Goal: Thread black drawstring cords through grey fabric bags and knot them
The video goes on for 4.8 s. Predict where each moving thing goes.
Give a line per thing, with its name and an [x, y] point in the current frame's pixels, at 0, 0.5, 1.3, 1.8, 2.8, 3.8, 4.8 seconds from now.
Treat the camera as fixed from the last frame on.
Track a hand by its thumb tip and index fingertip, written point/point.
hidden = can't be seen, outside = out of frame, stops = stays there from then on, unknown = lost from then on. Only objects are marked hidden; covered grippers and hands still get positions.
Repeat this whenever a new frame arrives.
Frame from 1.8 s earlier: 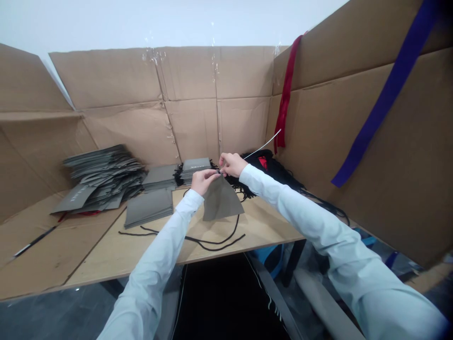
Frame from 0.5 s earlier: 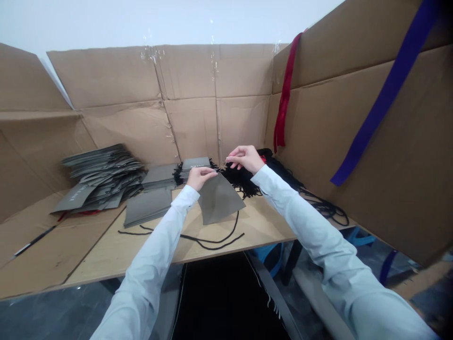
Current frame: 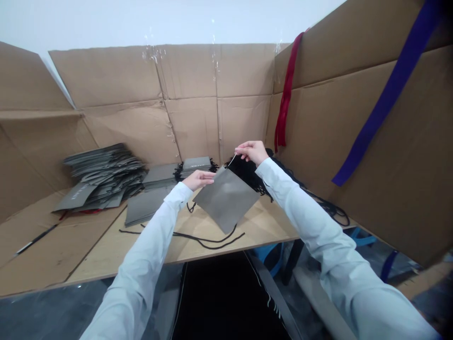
thin metal threading needle: [231, 161] [228, 163] [214, 176] hidden hidden hidden hidden
left hand: [216, 183]/[220, 175] [218, 179]/[219, 177] [213, 180]/[213, 178] [191, 192]/[190, 195] [190, 199]/[191, 191] [194, 200]/[194, 197] [196, 197]/[194, 195]
right hand: [235, 150]/[238, 150] [228, 152]/[230, 154] [221, 182]/[224, 165] [227, 184]/[234, 172] [229, 188]/[234, 175] [228, 190]/[232, 177] unknown

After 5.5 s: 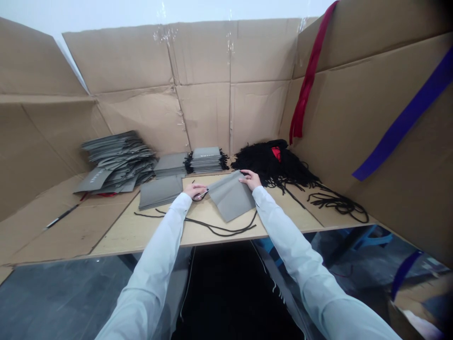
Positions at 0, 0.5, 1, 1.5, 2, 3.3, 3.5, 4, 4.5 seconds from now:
left hand: [207, 191]/[207, 188] [207, 193]/[207, 188] [208, 191]/[208, 190] [209, 194]/[208, 187] [204, 185]/[203, 181] [196, 180]/[200, 179] [200, 181]/[200, 180] [204, 185]/[201, 185] [204, 185]/[201, 186]
right hand: [239, 179]/[241, 172] [245, 174]/[244, 174] [247, 175]/[246, 175] [249, 174]/[248, 175] unknown

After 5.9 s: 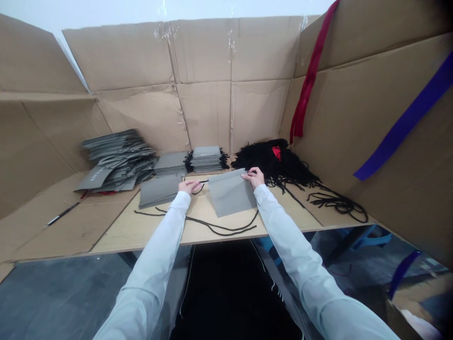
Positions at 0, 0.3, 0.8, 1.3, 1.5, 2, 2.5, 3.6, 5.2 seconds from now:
black drawstring cord: [200, 187] [200, 187] [201, 184] [203, 182] [204, 183] [205, 184] [209, 183] [200, 190] [206, 188]
left hand: [201, 182]/[198, 182] [202, 183]/[198, 183] [198, 179]/[195, 181] [196, 178]/[194, 179] [199, 181]/[196, 182] [200, 183]/[197, 183] [211, 189]/[210, 189] [181, 173]/[187, 172] [201, 179]/[202, 177]

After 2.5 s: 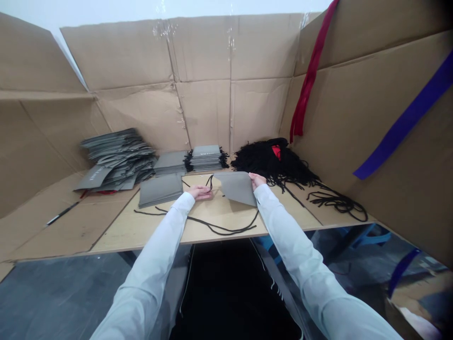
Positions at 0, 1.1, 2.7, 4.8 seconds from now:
black drawstring cord: [209, 183] [199, 190] [206, 188] [202, 194]
left hand: [210, 189]/[210, 188] [180, 173]/[187, 172] [201, 179]/[201, 177] [210, 187]/[210, 188]

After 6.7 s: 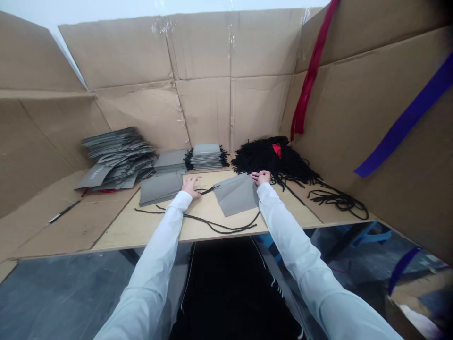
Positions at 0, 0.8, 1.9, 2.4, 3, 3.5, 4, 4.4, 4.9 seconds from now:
thin metal threading needle: [234, 178] [234, 178] [234, 180] [234, 179] [234, 177] [234, 176] [235, 175] [235, 174] [255, 172]
left hand: [199, 195]/[202, 180] [197, 195]/[199, 188] [201, 184]/[203, 183] [210, 193]/[211, 182] [211, 190]/[211, 179] [207, 191]/[212, 181] [213, 187]/[214, 185] [217, 189]/[215, 186] [211, 188]/[207, 185]
right hand: [260, 170]/[262, 171] [261, 172]/[262, 172] [260, 172]/[261, 172] [259, 173]/[261, 172] [259, 171]/[262, 171] [259, 169]/[260, 169] [258, 168]/[260, 168] [261, 165]/[261, 167] [278, 168]/[279, 168]

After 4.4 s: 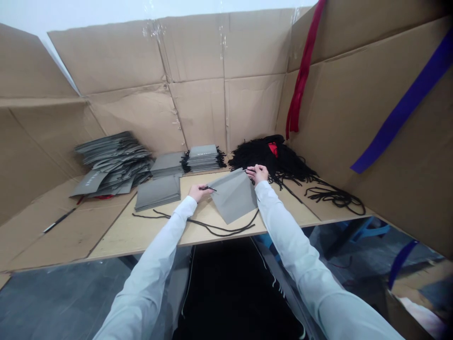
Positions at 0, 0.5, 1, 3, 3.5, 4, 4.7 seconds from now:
grey fabric bag: [233, 195] [228, 197] [215, 198] [211, 200] [216, 201] stops
thin metal threading needle: [232, 175] [252, 172] [262, 173] [244, 176] [248, 175] stops
black drawstring cord: [205, 189] [197, 187] [244, 180] [236, 184] [238, 182] stops
left hand: [214, 191]/[212, 188] [208, 190]/[204, 187] [195, 189]/[191, 185] [191, 187]/[184, 189] [193, 189]/[187, 192] stops
right hand: [257, 164]/[257, 166] [275, 167]/[275, 166] [287, 172]/[288, 171] [237, 175]/[240, 176] [242, 173]/[244, 173] [243, 172]/[245, 172] [247, 174]/[244, 174]

